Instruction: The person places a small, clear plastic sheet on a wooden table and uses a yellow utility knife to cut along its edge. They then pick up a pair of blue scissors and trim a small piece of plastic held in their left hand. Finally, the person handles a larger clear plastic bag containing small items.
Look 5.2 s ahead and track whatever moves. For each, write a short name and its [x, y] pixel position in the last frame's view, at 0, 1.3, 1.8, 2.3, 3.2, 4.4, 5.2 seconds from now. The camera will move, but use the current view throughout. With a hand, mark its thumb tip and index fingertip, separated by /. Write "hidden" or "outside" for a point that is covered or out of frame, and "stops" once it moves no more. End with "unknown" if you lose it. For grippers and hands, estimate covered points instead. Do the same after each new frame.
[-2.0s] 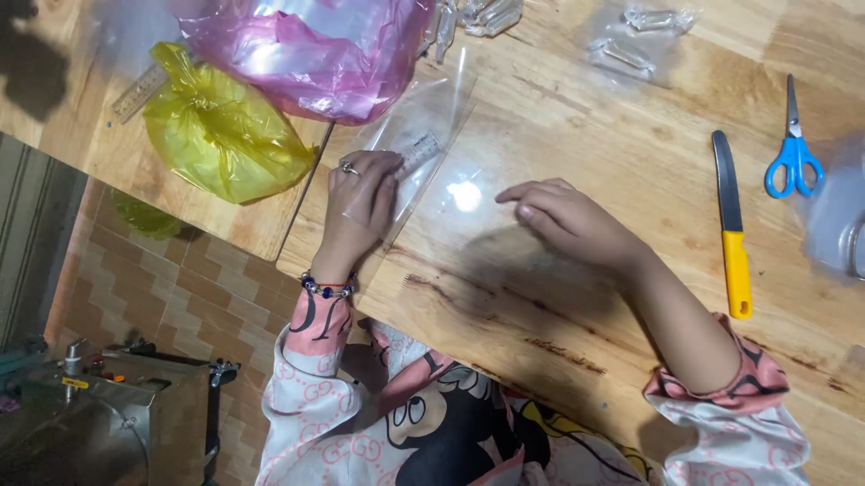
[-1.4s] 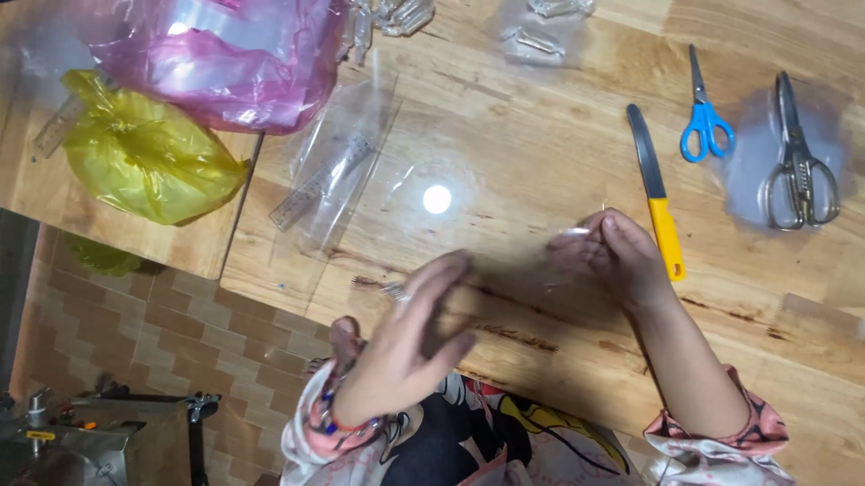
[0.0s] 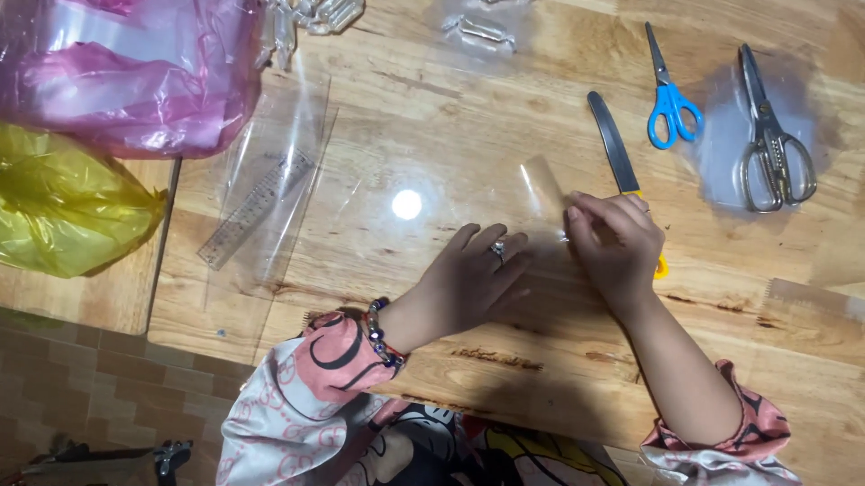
small clear plastic sheet: [543, 203] [524, 208] [501, 200] [499, 199] [489, 198] [487, 194] [483, 195]
left hand: [520, 289]/[524, 258] [508, 260]/[522, 245] [501, 267]/[510, 247] [513, 305]/[517, 244] [504, 245]/[510, 216] [501, 267]/[494, 222] [493, 239]/[494, 219]
right hand: [573, 206]/[571, 195] [553, 219]/[553, 211] [524, 242]/[527, 210] [531, 238]/[524, 208] [508, 267]/[499, 231] [524, 253]/[512, 232] [524, 243]/[513, 231]

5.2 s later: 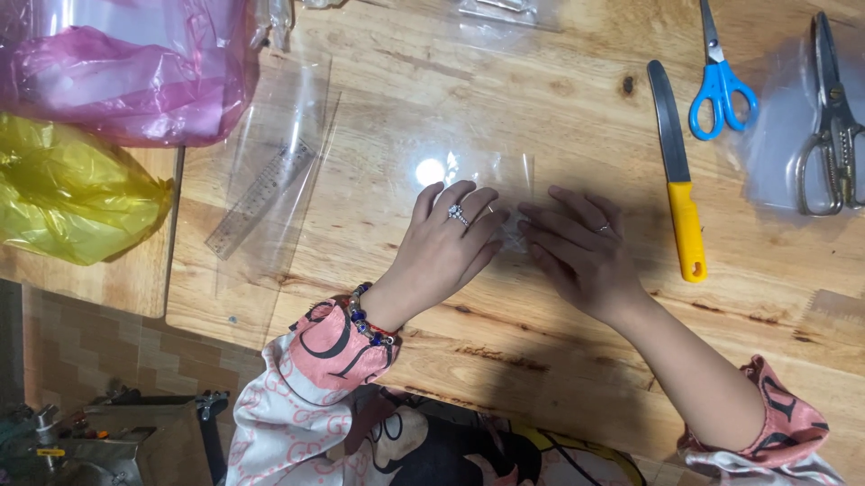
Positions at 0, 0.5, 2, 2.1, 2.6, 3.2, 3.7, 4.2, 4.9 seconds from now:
left hand: [501, 240]/[503, 218] [499, 241]/[514, 206] [494, 260]/[522, 237] [491, 265]/[525, 233] [496, 280]/[529, 241] [487, 264]/[515, 242] [486, 249]/[502, 249] [487, 245]/[507, 239] [511, 263]/[533, 248]
right hand: [534, 245]/[523, 231] [532, 248]/[524, 234] [545, 229]/[543, 222] [546, 230]/[545, 220] [546, 231]/[547, 224] [543, 224]/[546, 219] [531, 223]/[540, 215] [526, 232]/[543, 218] [528, 246]/[546, 217]

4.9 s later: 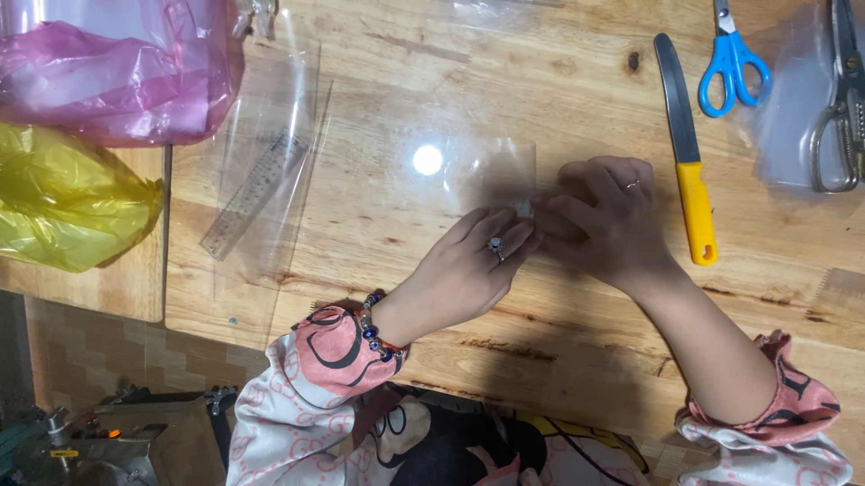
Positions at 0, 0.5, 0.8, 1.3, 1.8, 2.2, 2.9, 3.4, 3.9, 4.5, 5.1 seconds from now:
left hand: [515, 255]/[538, 239] [532, 272]/[528, 239] [536, 279]/[527, 242] [530, 285]/[523, 243] [529, 285]/[522, 242] [540, 319]/[534, 242] [558, 337]/[546, 264] [552, 340]/[541, 272] [511, 238]/[501, 224] [516, 190]/[536, 160] [511, 223]/[536, 162]
right hand: [532, 235]/[551, 205] [538, 243]/[546, 207] [537, 224]/[543, 208] [542, 199]/[540, 182] [540, 164]/[537, 150] [543, 161]/[538, 149] [536, 165]/[544, 149] [531, 186]/[544, 147] [527, 189]/[544, 148] [521, 197]/[540, 139] [512, 244]/[547, 166]

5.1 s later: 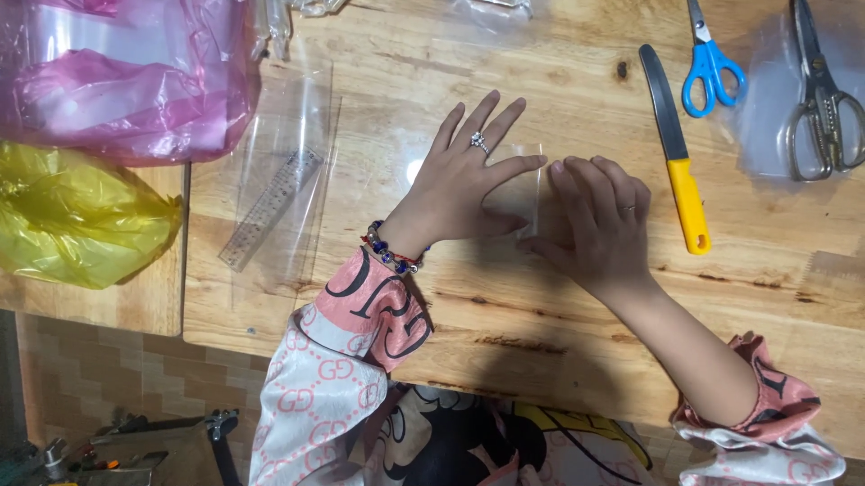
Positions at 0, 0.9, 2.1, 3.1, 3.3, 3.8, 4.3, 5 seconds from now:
yellow-handled knife: [677, 157] [605, 302] [546, 302] [546, 300] [549, 309] [545, 283] [553, 292] [561, 302]
left hand: [518, 223]/[540, 165] [529, 232]/[542, 166] [518, 240]/[544, 162] stops
right hand: [521, 243]/[552, 167] [604, 348]/[610, 316] [547, 341]/[552, 312] [544, 338]/[551, 311] [546, 346]/[554, 319] [551, 322]/[547, 289] [562, 325]/[557, 296] [571, 337]/[565, 307]

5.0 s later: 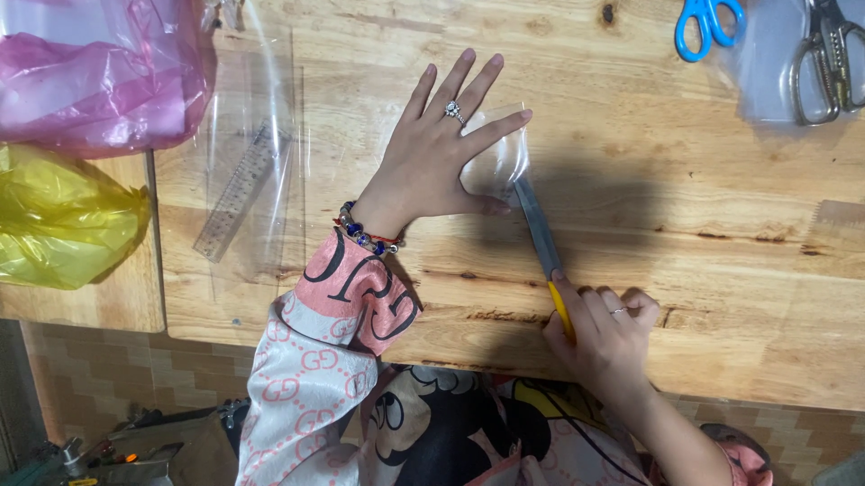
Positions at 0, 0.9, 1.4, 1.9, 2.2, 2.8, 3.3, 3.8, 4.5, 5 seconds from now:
yellow-handled knife: [553, 273] [543, 249] [549, 256] [552, 265] [554, 270] [545, 268] [549, 243] [557, 255] [550, 232] [551, 239]
right hand: [565, 308]/[557, 278] [558, 290]/[548, 253] [566, 294]/[554, 258] [562, 298]/[557, 270] [567, 300]/[558, 273] [557, 300]/[547, 271] [559, 282]/[553, 247] [567, 289]/[562, 257] [566, 267]/[554, 238] [566, 278]/[555, 241]

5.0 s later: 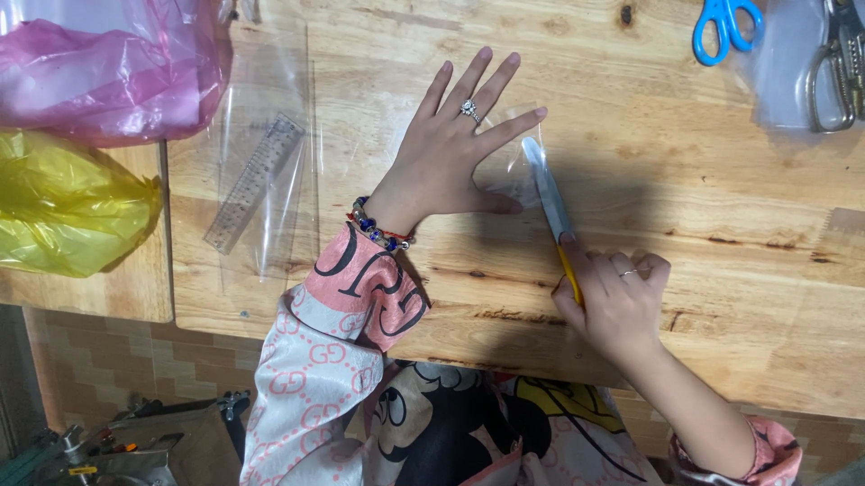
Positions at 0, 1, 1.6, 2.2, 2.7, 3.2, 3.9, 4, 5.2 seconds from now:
yellow-handled knife: [562, 238] [571, 226] [567, 209] [570, 212] [592, 181] [670, 141] stops
clear plastic offcut: hidden hidden hidden hidden hidden hidden [675, 206] [750, 311] hidden
right hand: [576, 277]/[567, 240] [595, 263]/[574, 233] [582, 245]/[571, 212] [591, 250]/[575, 217] [597, 221]/[593, 184] [626, 193]/[637, 213] [688, 213]/[688, 198] [754, 358]/[743, 353] [762, 377]/[769, 380]

